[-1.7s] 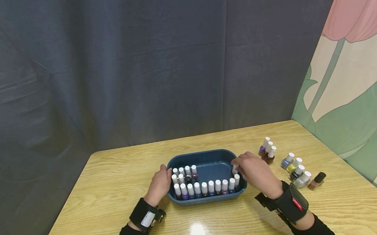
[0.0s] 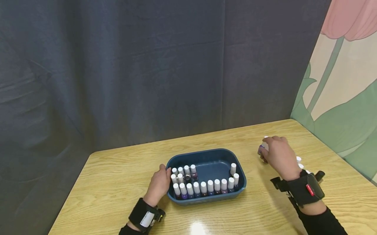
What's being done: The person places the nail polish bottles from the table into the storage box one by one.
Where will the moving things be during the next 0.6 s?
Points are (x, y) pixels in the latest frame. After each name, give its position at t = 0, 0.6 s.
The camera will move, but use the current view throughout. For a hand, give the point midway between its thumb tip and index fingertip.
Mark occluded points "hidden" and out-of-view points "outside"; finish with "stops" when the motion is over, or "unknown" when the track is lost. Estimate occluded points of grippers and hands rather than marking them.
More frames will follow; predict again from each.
right hand: (266, 146) (276, 152)

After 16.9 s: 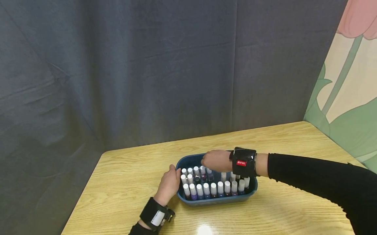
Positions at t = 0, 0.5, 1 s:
right hand: (213, 167) (213, 168) (223, 159)

